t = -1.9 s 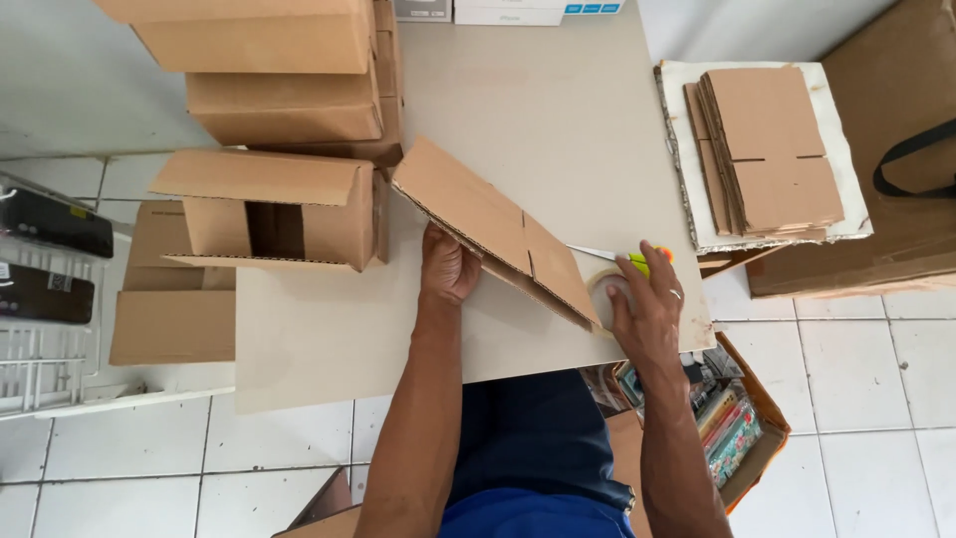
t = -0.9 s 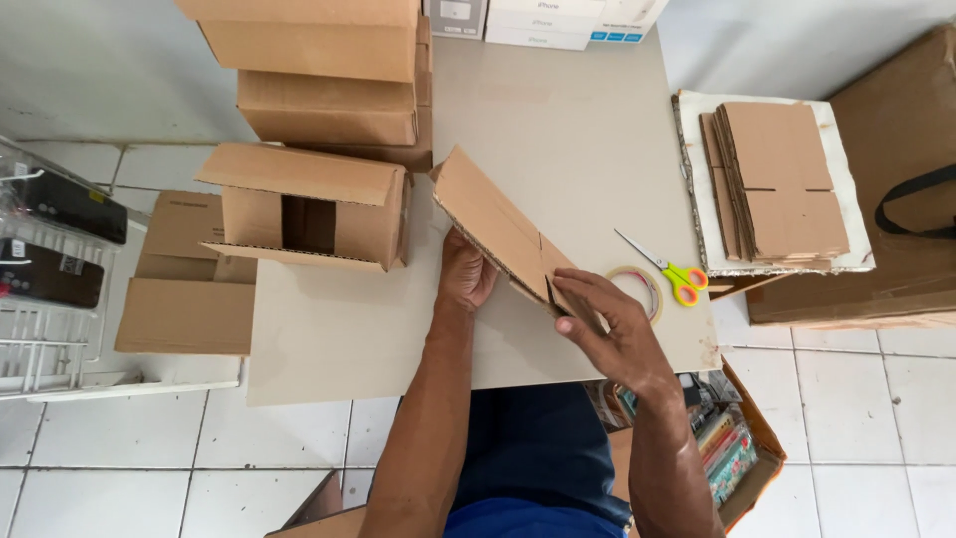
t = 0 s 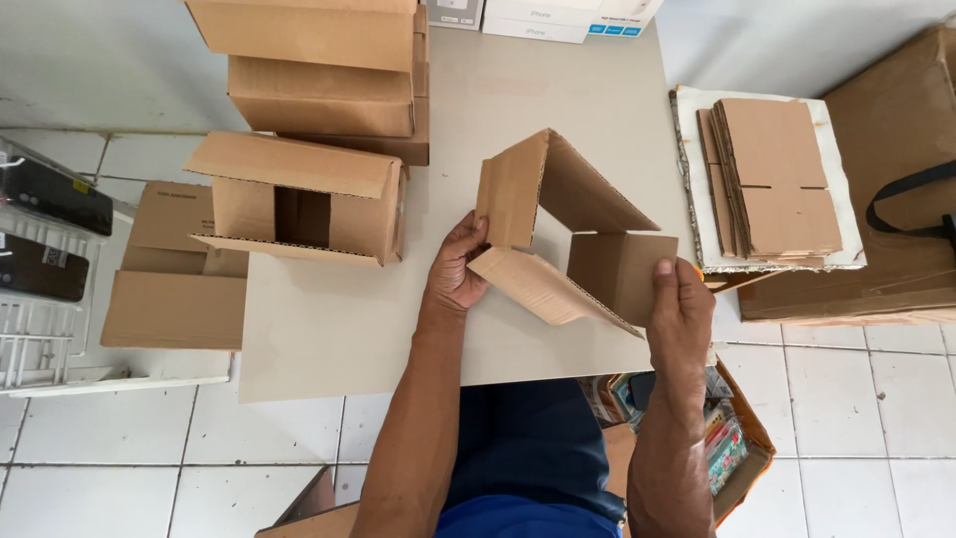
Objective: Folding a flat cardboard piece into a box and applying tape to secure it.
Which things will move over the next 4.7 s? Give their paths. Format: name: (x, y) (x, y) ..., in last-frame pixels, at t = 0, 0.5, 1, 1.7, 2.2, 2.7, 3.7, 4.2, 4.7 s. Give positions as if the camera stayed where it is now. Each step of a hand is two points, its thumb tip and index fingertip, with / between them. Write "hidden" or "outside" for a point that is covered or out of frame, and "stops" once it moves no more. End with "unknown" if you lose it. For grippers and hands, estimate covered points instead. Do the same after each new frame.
small brown cardboard box: (571, 236) (539, 263) (546, 287) (585, 292) (561, 316) (593, 359) (625, 333) (598, 326) (594, 320)
left hand: (488, 216)/(496, 205) (491, 227)/(502, 217) (502, 233)/(514, 211) (497, 212)/(523, 230) (513, 225)/(516, 235) (552, 266)/(532, 286) (583, 366)/(561, 258) (608, 360)/(568, 272) (607, 370)/(565, 261)
right hand: (668, 271)/(648, 276) (599, 306)/(584, 290) (596, 291)/(583, 280) (633, 302)/(630, 273) (604, 364)/(606, 294) (628, 452)/(644, 285) (648, 335)/(634, 312) (618, 335)/(615, 305) (567, 391)/(578, 346)

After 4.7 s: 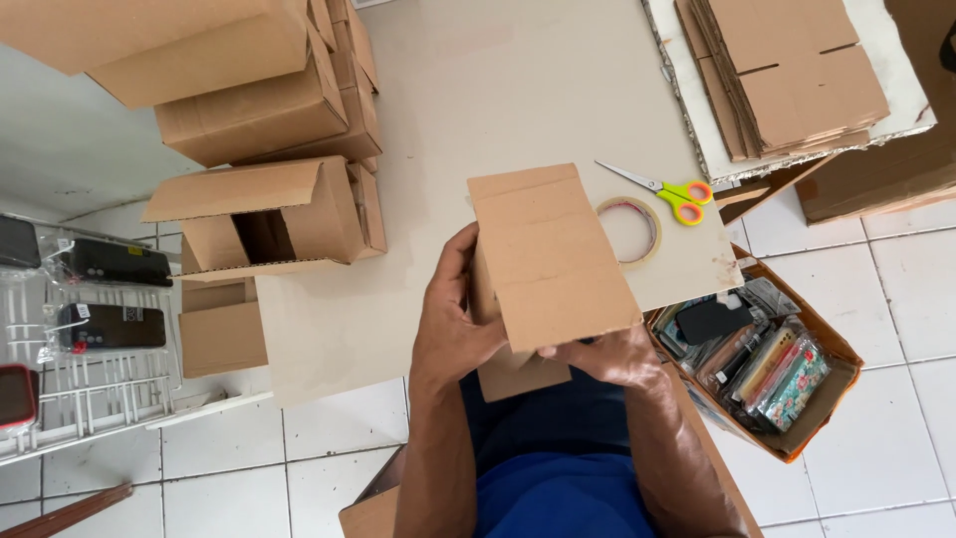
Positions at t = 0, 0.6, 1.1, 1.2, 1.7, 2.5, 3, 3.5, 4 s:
small brown cardboard box: (550, 272) (538, 314) (502, 281) (496, 280) (485, 271) (470, 298) (462, 302) (464, 307) (466, 294)
left hand: (549, 323)/(494, 220) (428, 306)/(484, 278) (422, 310)/(441, 262) (422, 308)/(434, 259) (483, 335)/(489, 271) (512, 409)/(508, 359) (463, 339)/(483, 298) (420, 310)/(451, 267) (428, 291)/(417, 251)
right hand: (549, 347)/(554, 300) (590, 283)/(591, 255) (649, 308)/(621, 295) (635, 328)/(616, 322) (565, 304)/(597, 231) (566, 323)/(587, 247) (527, 348)/(532, 311) (517, 328)/(518, 312) (507, 339)/(510, 310)

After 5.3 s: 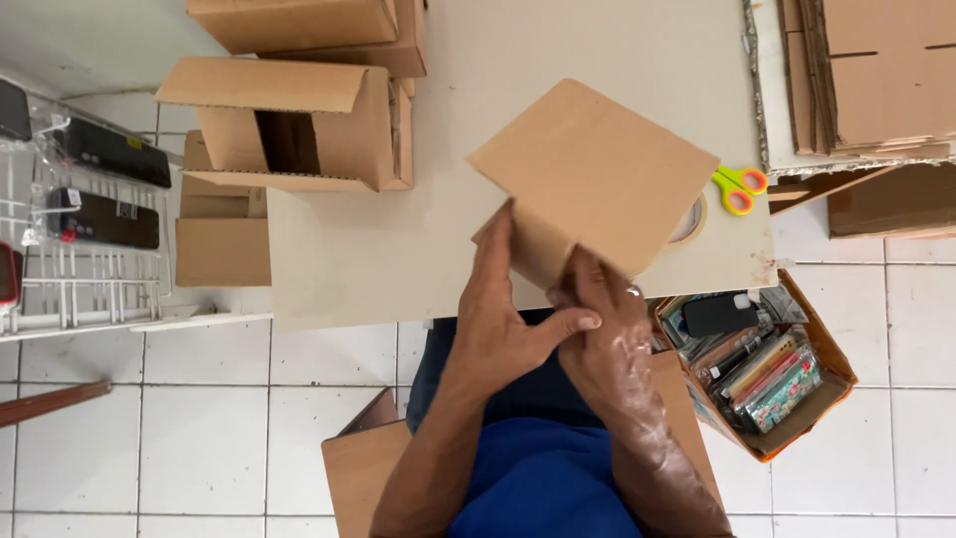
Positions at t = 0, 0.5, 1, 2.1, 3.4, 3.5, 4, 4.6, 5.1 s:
small brown cardboard box: (586, 187) (547, 229) (527, 216) (574, 174) (540, 202) (533, 183) (522, 161) (518, 155) (514, 155)
left hand: (602, 320)/(507, 202) (450, 219)/(434, 162) (439, 171)/(466, 139) (499, 228)/(480, 186) (547, 185)/(486, 153) (535, 164)/(477, 136) (525, 158)/(472, 97) (504, 170)/(507, 129) (508, 192)/(504, 150)
right hand: (550, 285)/(576, 240) (764, 276)/(741, 247) (575, 269)/(603, 177) (647, 221)/(666, 142) (559, 195)/(607, 160) (541, 173)/(590, 139) (542, 152)/(552, 115) (534, 142)/(542, 108) (547, 144)/(551, 104)

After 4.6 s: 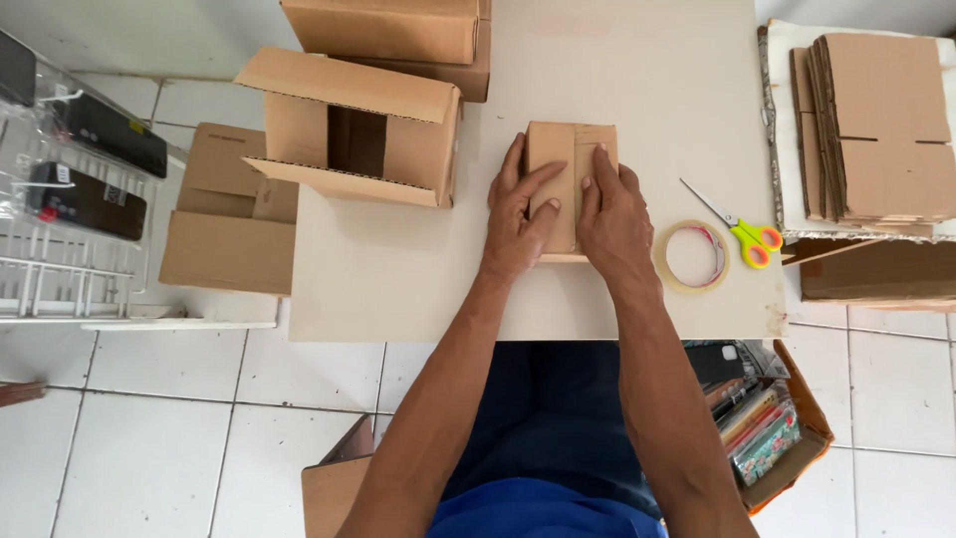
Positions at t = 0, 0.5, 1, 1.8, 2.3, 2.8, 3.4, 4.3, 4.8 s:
small brown cardboard box: (571, 190) (570, 189) (576, 193) (643, 234) (579, 218) (584, 222) (582, 214) (548, 232) (546, 230)
left hand: (555, 203)/(563, 164) (562, 224)/(565, 183) (556, 217)/(563, 185) (628, 324)/(608, 176) (562, 207)/(539, 178) (563, 228)/(544, 181) (563, 236)/(543, 180) (497, 259)/(542, 233) (534, 274)/(524, 208)
right hand: (590, 180)/(598, 149) (604, 183)/(609, 146) (546, 304)/(606, 200) (638, 270)/(681, 214) (593, 228)/(614, 175) (602, 227)/(599, 199) (609, 238)/(607, 190) (568, 264)/(590, 200) (573, 264)/(590, 203)

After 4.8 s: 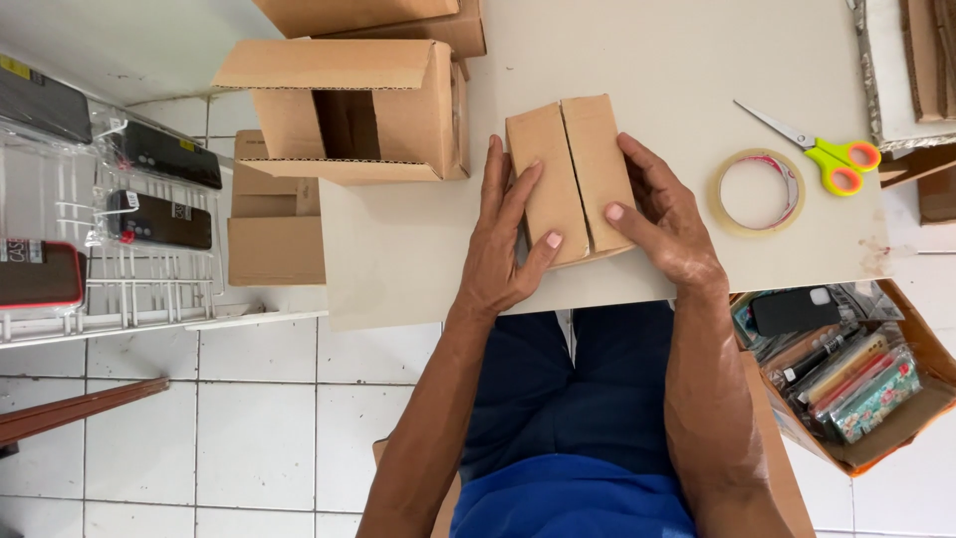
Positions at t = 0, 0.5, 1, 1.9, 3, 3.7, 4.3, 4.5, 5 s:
small brown cardboard box: (568, 181) (569, 182) (568, 178) (691, 283) (633, 215) (608, 180) (601, 160) stops
left hand: (557, 232)/(537, 161) (564, 233)/(526, 154) (564, 235)/(510, 149) (601, 369)/(566, 231) (628, 301)/(568, 173) (600, 232)/(586, 178) (598, 144)/(570, 109) (597, 148)/(565, 111) (616, 222)/(569, 152)
right hand: (604, 216)/(619, 142) (604, 217)/(620, 145) (594, 206)/(611, 150) (709, 307)/(728, 314) (671, 245)/(676, 221) (633, 225)/(633, 188) (633, 185)/(649, 161) (613, 226)/(636, 179) (617, 219)/(662, 126)

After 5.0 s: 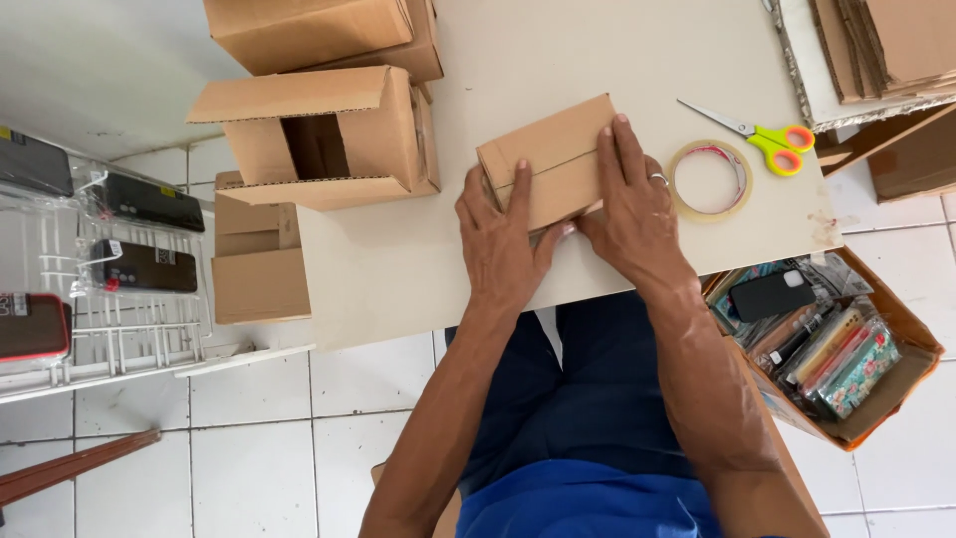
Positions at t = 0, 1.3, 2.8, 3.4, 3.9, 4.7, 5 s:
left hand: (573, 224)/(522, 165) (562, 221)/(514, 164) (545, 218)/(514, 179) (545, 218)/(506, 170) (548, 217)/(494, 161) (543, 218)/(474, 159) (541, 220)/(469, 159)
right hand: (577, 223)/(605, 134) (574, 223)/(642, 138) (562, 219)/(608, 141) (561, 222)/(632, 139) (559, 221)/(639, 139) (560, 222)/(647, 139) (567, 222)/(637, 142)

